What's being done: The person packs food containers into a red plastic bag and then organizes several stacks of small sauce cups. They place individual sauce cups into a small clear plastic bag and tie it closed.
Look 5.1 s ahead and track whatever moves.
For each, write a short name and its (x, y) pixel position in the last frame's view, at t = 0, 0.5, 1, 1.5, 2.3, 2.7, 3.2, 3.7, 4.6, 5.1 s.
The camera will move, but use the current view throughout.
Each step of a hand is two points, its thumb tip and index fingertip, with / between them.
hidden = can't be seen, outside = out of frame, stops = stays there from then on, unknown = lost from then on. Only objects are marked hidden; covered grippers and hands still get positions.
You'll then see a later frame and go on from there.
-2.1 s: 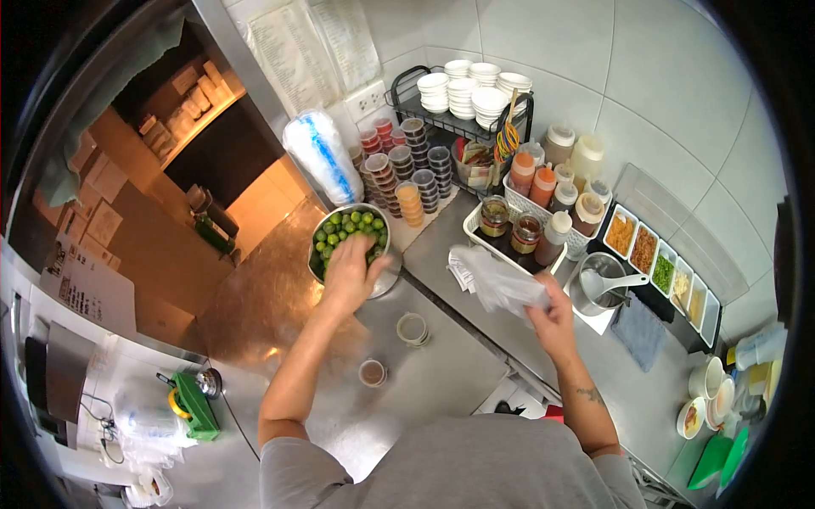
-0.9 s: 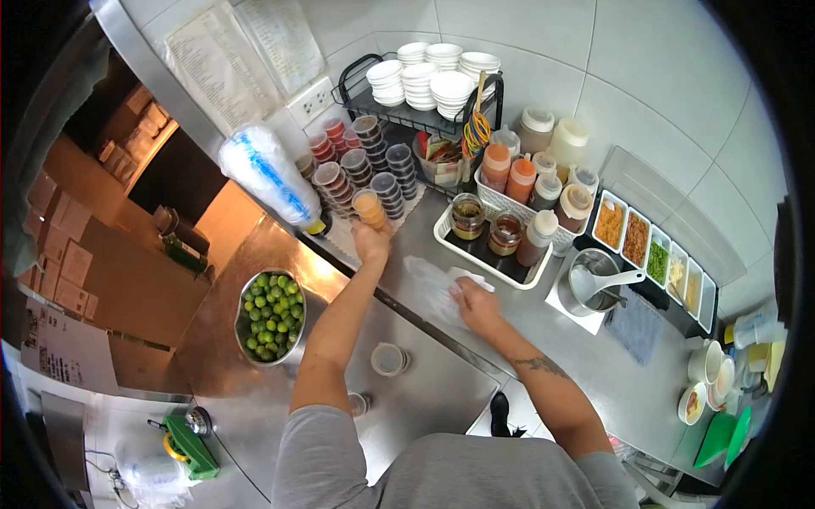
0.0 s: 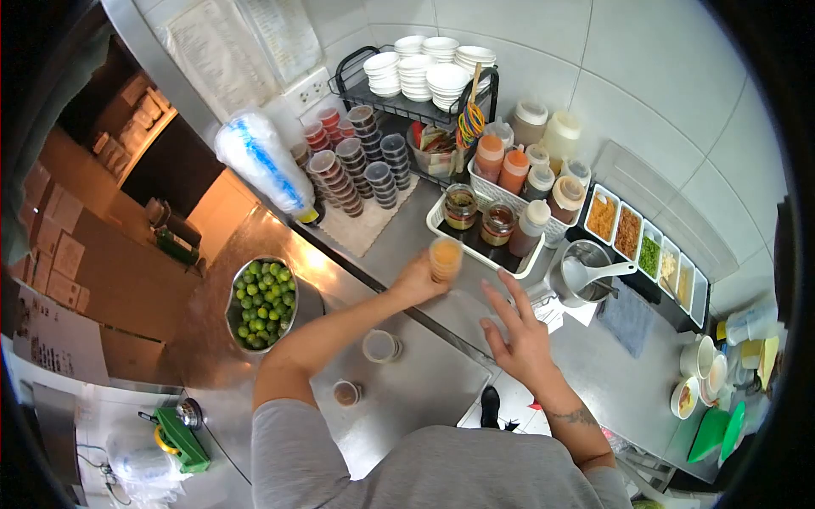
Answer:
small clear plastic bag: (516, 318) (517, 301) hidden hidden (430, 252) (466, 291) (503, 291) (489, 338) stops
stack of orange sauce cups: (444, 261) (467, 269) stops
tall stack of red-brown sauce cups: (336, 182) (335, 182) (335, 182) (389, 214) (425, 234) stops
short stack of black sauce cups: (381, 185) (381, 185) (381, 185) (381, 185) (378, 181) (408, 185) (423, 179) stops
medium stack of black sauce cups: (354, 164) (354, 164) (354, 164) (354, 164) (354, 164) (354, 164) (352, 166) (353, 161) (410, 197) (410, 201)
plastic sleeve of containers with blue print: (265, 163) (265, 163) (265, 163) (265, 163) (265, 163) (265, 163) (265, 163) (265, 163) (265, 163) (279, 175)
left hand: (448, 283)/(444, 254) (365, 214)/(339, 209) (363, 206)/(339, 199) (408, 242)/(387, 222) (398, 200)/(371, 190) (421, 207)/(399, 188) (384, 201)/(362, 197) (377, 184)/(351, 180) (421, 226)/(400, 211) (270, 128)/(245, 113)
right hand: (489, 323)/(489, 286) (459, 311)/(455, 271) (355, 175)/(329, 151) (400, 225)/(374, 192) (432, 235)/(428, 217) (475, 280)/(464, 243) (510, 307)/(503, 285) (482, 356)/(499, 352) stops

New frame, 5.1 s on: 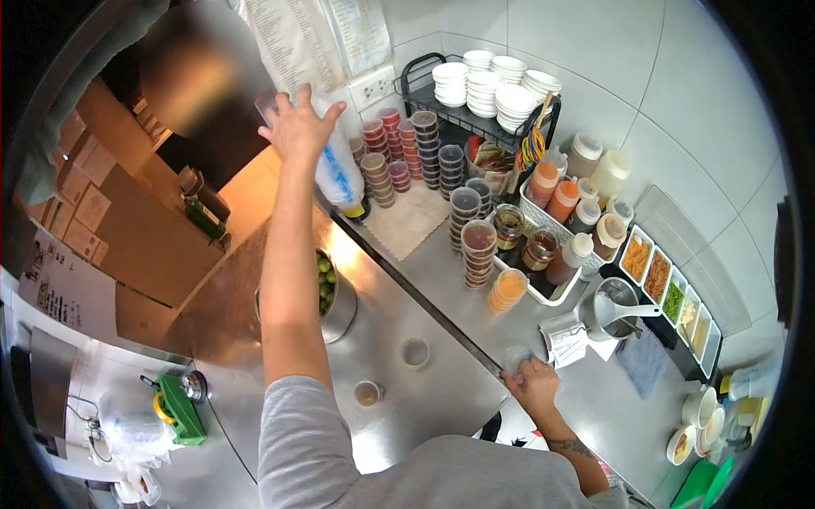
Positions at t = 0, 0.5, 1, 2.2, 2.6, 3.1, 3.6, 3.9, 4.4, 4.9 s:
plastic sleeve of containers with blue print: (334, 165) (303, 179) (273, 207) (260, 200) stops
stack of tan sauce cups: (378, 179) (378, 179) (378, 179) (376, 175) (392, 210) (459, 290) (513, 327) stops
tall stack of tan sauce cups: (357, 151) (357, 151) (357, 151) (357, 151) (357, 151) (357, 151) (357, 151) (361, 166) (357, 159) (377, 175)
left hand: (337, 117)/(313, 97) (283, 135)/(267, 118) (265, 176)/(242, 158) (396, 195)/(366, 186) (409, 234)/(385, 217) (458, 317)/(461, 291) (453, 320)/(470, 300) (387, 196)/(367, 195) (378, 179)/(349, 178) (399, 197)/(374, 189)
right hand: (506, 377)/(522, 375) (506, 376)/(522, 376) (504, 376)/(521, 374) (506, 377)/(522, 375) (506, 376)/(523, 376) (520, 376)/(523, 357) (518, 378)/(509, 364) stops

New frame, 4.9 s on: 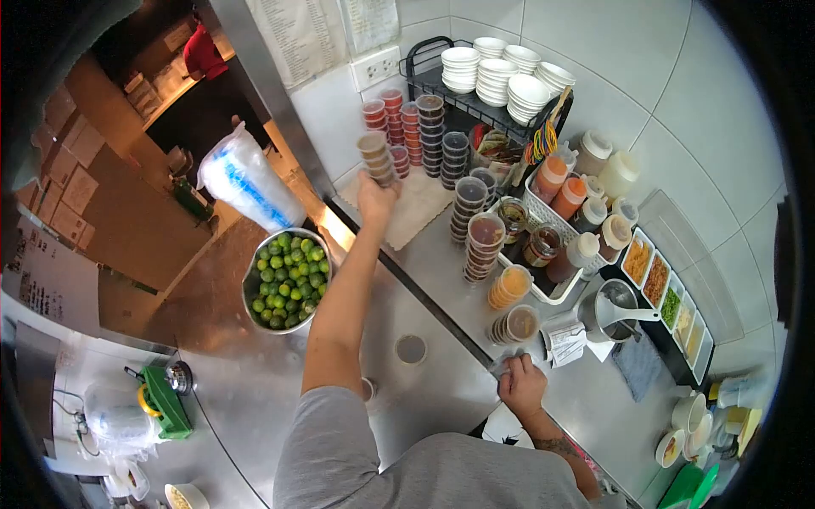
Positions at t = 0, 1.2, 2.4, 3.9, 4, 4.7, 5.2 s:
small clear plastic bag: (504, 364) (503, 364) (505, 374) (504, 368) (505, 367) (506, 370) (533, 416)
tall stack of tan sauce cups: (377, 159) (448, 245) stops
short stack of red sauce cups: (400, 160) (396, 155) (379, 292) stops
tall stack of red sauce cups: (376, 118) (376, 118) (376, 118) (399, 135) (400, 136) (401, 145) (401, 145)
left hand: (398, 184)/(372, 174) (411, 169)/(392, 150) (389, 241)/(362, 224) (414, 164)/(389, 152) (416, 165)/(391, 152) (395, 169)/(383, 166) (410, 488)/(416, 485)
right hand: (507, 374)/(508, 365) (507, 375)/(508, 366) (505, 383)/(510, 374) (499, 374)/(508, 366) (499, 374)/(508, 365) (501, 375)/(510, 370) (536, 407)/(530, 402)

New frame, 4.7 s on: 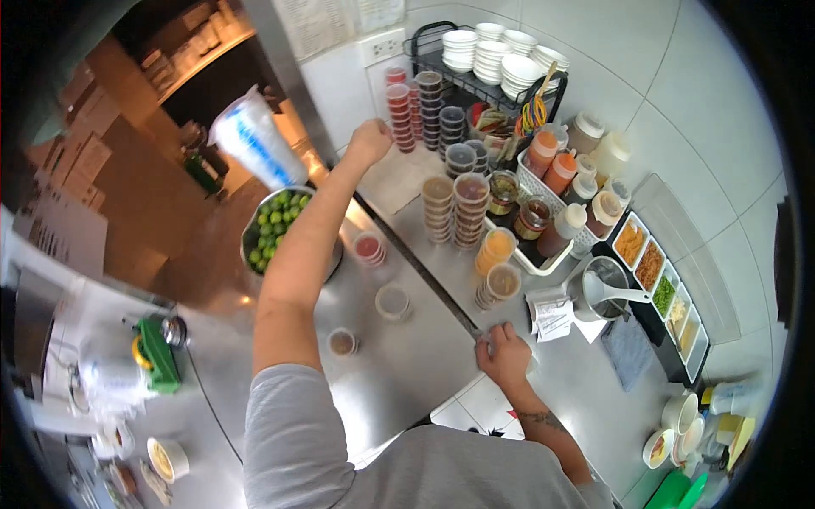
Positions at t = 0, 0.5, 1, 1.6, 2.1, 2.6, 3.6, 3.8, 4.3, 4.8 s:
small clear plastic bag: (489, 337) (515, 388) (505, 418) (473, 445) (445, 462) (427, 435) (423, 435) (423, 435) (416, 430) (435, 429)
left hand: (392, 136)/(382, 134) (379, 444)/(385, 442) (413, 472)/(412, 470) (395, 475)/(390, 470) (412, 502)/(407, 498) (381, 463)/(360, 456) (352, 415)/(340, 414) (358, 412)/(338, 405) (372, 414)/(360, 414) (380, 443)/(364, 438)
right hand: (484, 342)/(493, 338) (518, 379)/(512, 372) (483, 419)/(486, 413) (452, 447)/(454, 437) (427, 462)/(429, 449) (402, 432)/(409, 405) (380, 432)/(392, 409) (391, 424)/(398, 407) (390, 415)/(397, 411) (424, 427)/(429, 418)

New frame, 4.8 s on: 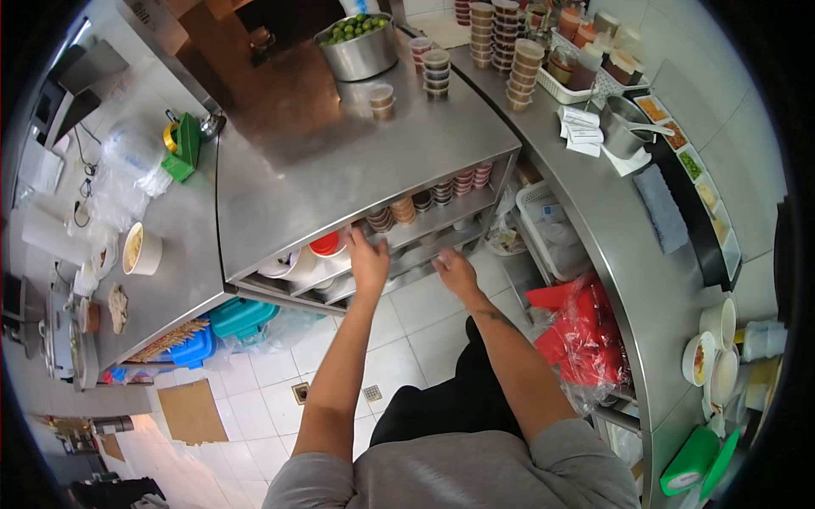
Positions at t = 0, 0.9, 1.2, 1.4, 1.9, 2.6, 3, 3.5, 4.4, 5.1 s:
small clear plastic bag: (446, 270) (403, 341) (416, 346) (442, 364) (500, 323) (469, 292) (500, 288) (534, 238) (480, 217) (450, 310)
small stack of dark sauce cups: (423, 201) (423, 201) (423, 201) (423, 201) hidden hidden (574, 228) (612, 185) stops
left hand: (382, 240)/(366, 227) (362, 324)/(363, 329) (396, 366)/(376, 349) (450, 369)/(446, 358) (436, 223)/(429, 204) (437, 222)/(433, 214) (564, 215)/(562, 189) (570, 212)/(566, 178) (455, 222)/(463, 203) (391, 229)/(379, 234)
right hand: (434, 261)/(443, 254) (455, 362)/(456, 359) (458, 361)/(463, 370) (460, 352)/(451, 355) (499, 312)/(503, 312) (499, 290)/(494, 285) (512, 283)/(519, 282) (548, 238)/(549, 227) (501, 244)/(492, 220) (454, 289)/(449, 277)

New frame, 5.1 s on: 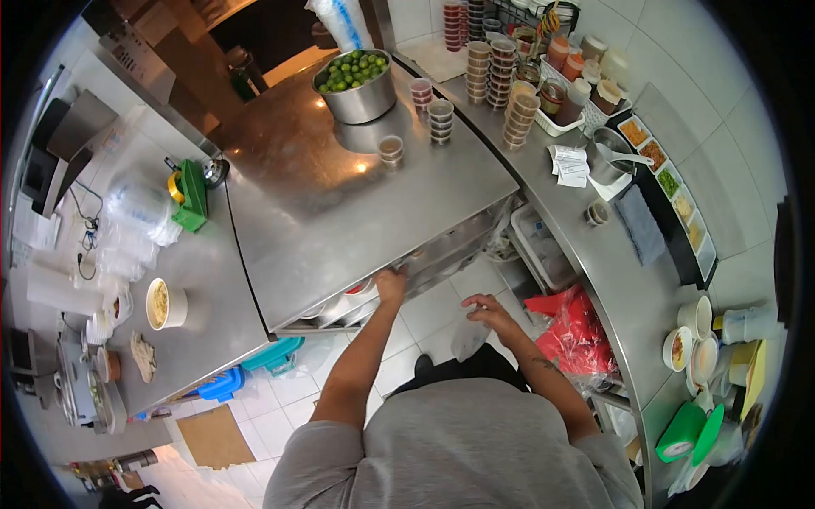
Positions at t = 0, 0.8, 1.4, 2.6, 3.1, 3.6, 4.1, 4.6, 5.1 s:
small clear plastic bag: (469, 335) (459, 374) (448, 351) (476, 308) (573, 215) (562, 209) (550, 201) (543, 220) (544, 215)
stack of brown sauce cups: hidden hidden hidden (475, 275) (564, 167) (573, 160) (521, 64) (424, 21) (433, 31)
short stack of brown sauce cups: hidden hidden hidden hidden hidden hidden (559, 169) (560, 197) (561, 196)
left hand: (406, 264)/(395, 268) (403, 257)/(392, 252) (407, 266)/(396, 260) (464, 289)/(460, 265) (551, 191)/(547, 169) (569, 174)/(566, 133) (529, 78)/(517, 55) (433, 30)/(416, 19) (440, 37)/(428, 27)
right hand: (471, 319)/(465, 308) (456, 357)/(457, 354) (442, 332)/(447, 322) (466, 287)/(486, 256) (562, 177)/(581, 152) (561, 185)/(580, 155) (553, 182)/(582, 161) (556, 209)/(575, 197) (556, 205)/(574, 195)

